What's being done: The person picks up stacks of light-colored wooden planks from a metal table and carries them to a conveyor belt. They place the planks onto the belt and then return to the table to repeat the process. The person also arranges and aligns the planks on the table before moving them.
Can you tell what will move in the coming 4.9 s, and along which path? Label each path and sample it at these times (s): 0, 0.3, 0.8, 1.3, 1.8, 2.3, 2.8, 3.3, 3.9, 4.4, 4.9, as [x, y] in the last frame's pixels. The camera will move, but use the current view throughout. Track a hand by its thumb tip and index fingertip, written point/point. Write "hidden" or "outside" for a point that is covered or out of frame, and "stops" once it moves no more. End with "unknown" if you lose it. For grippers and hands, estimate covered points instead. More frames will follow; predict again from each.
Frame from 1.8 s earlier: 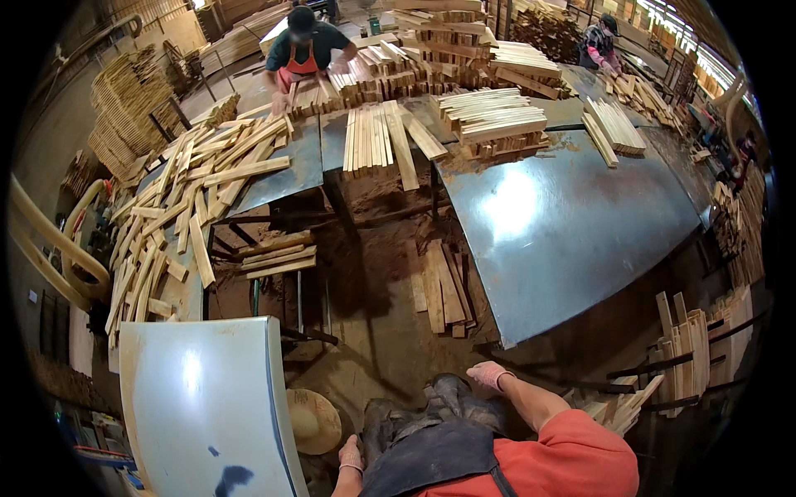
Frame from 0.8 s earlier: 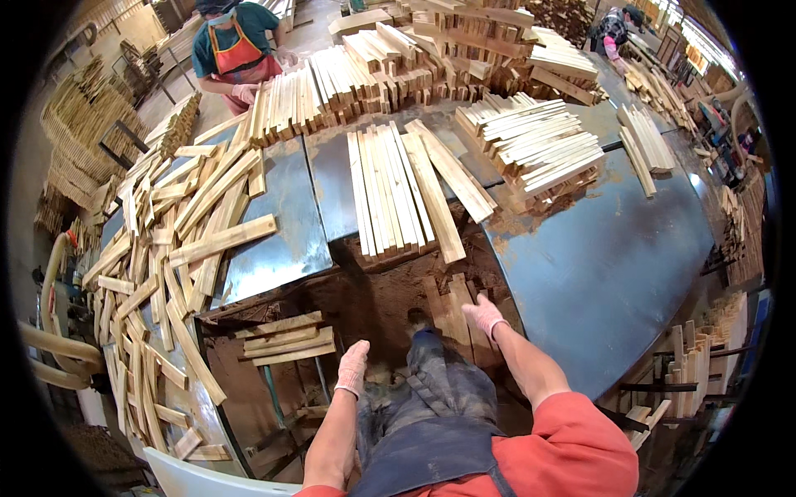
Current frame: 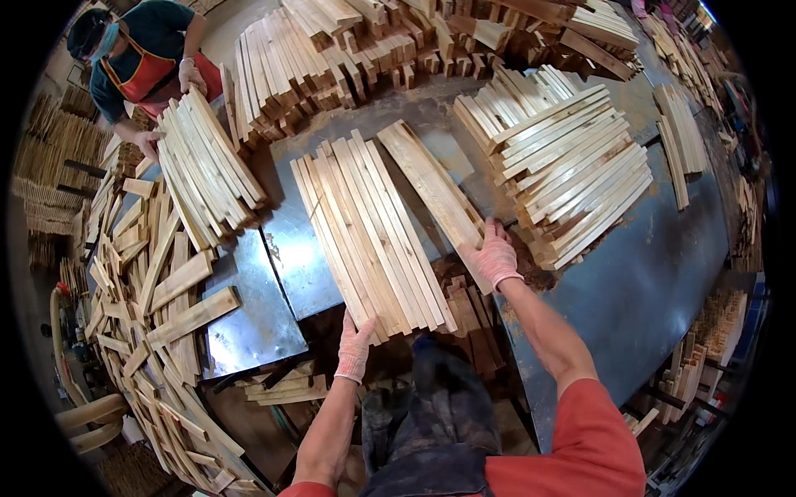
wide bundle of light wooden planks: [371, 239] [371, 239] [337, 258] [335, 256] [352, 268] [384, 305] [363, 363] outside outside outside outside
left hand: [375, 320]/[354, 303] [379, 344]/[372, 335] [263, 351]/[255, 345] [259, 307]/[256, 298] [280, 316]/[276, 302] [311, 349]/[316, 337] [304, 426]/[302, 406] outside outside outside outside
right hand: [463, 246]/[490, 219] [435, 262]/[449, 244] [434, 253]/[440, 228] [439, 218]/[444, 198] [452, 247]/[459, 226] [483, 288]/[473, 278] [483, 311]/[465, 297] [417, 492]/[376, 464] outside outside outside

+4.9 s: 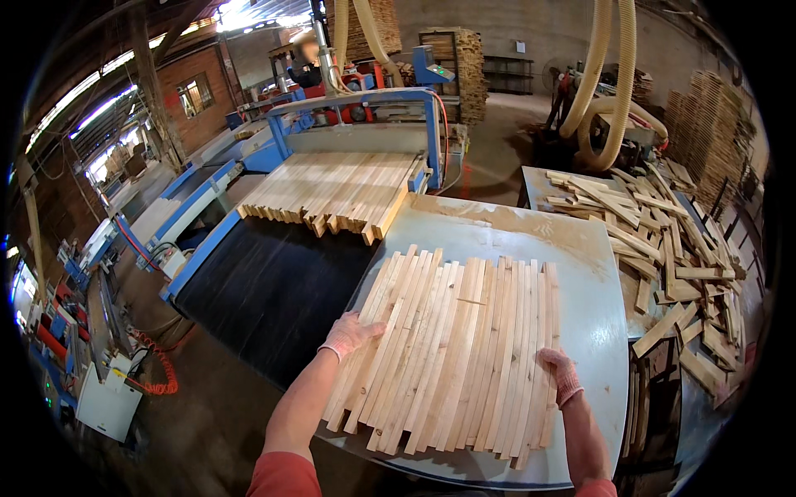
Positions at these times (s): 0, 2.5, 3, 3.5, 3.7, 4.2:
wide bundle of light wooden planks: [450, 352] [418, 343] [417, 343] [456, 346] stops
left hand: [384, 327]/[370, 318] [386, 346]/[380, 323] [383, 346]/[377, 323] [378, 348]/[379, 329] stops

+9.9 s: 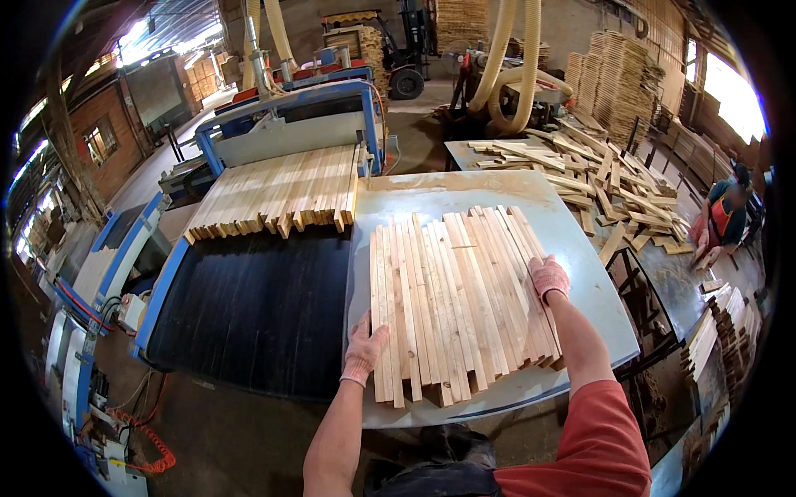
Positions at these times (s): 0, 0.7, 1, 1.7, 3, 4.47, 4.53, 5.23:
wide bundle of light wooden planks: [456, 302] [456, 303] [462, 304] [466, 303] [226, 300] hidden hidden hidden
left hand: [386, 328]/[372, 309] [387, 327]/[375, 308] [392, 332]/[378, 313] [410, 322]/[379, 300] [179, 294]/[165, 286] [571, 430]/[568, 432] [581, 427]/[578, 430] [661, 372]/[655, 375]
right hand: [536, 258]/[551, 262] [537, 258]/[550, 262] [539, 259]/[555, 257] [549, 263]/[555, 280] [255, 300]/[269, 296] outside outside [653, 416]/[645, 423]

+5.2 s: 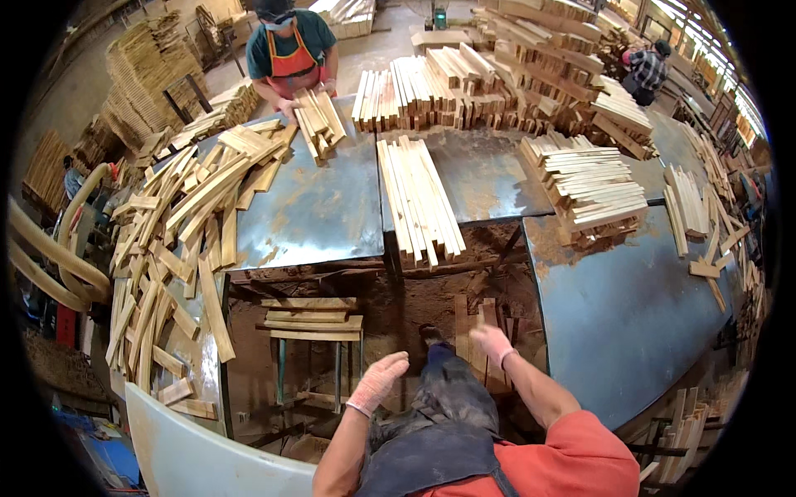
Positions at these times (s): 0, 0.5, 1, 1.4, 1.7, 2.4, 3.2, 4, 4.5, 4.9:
narrow bundle of light wooden planks: [419, 199] [420, 198] [425, 212] [357, 276] [259, 435] outside hidden hidden hidden hidden
left hand: [405, 364]/[407, 356] [406, 230]/[379, 229] [428, 245]/[396, 232] [381, 325]/[329, 309] [304, 466]/[268, 453] outside unknown
right hand: [472, 331]/[474, 337] [441, 207]/[456, 210] [449, 226]/[451, 238] [391, 281]/[396, 284] [296, 416]/[307, 397] outside unknown

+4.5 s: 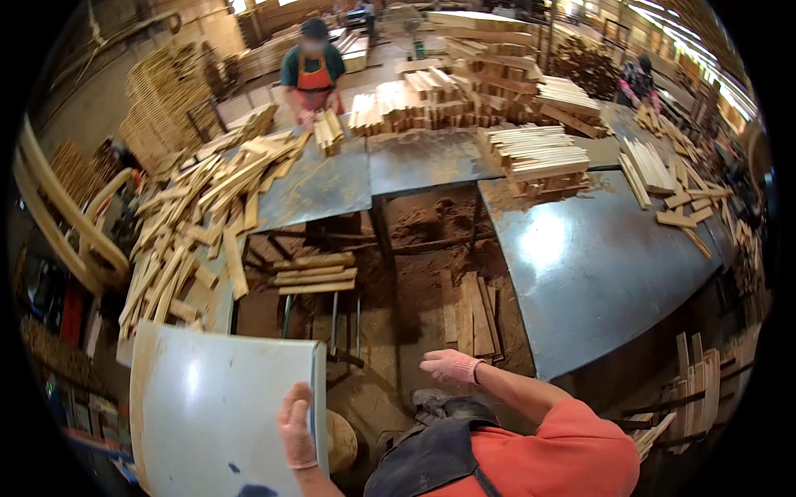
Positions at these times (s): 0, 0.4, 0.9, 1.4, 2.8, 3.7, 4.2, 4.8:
single flat wooden plank: hidden hidden hidden hidden [419, 84] [418, 95] [427, 87] [404, 100]
left hand: [300, 401]/[300, 385] [393, 325]/[396, 321] [391, 231]/[392, 235] [410, 173]/[412, 180] [426, 94]/[414, 100] [414, 105]/[406, 112] [430, 99]/[422, 96] [406, 97]/[409, 102]
right hand: [423, 367]/[429, 370] [497, 350]/[499, 355] [485, 289]/[484, 298] [453, 157]/[456, 161] [455, 91]/[462, 95] [449, 98]/[440, 96] [433, 83]/[429, 77] [415, 97]/[417, 96]

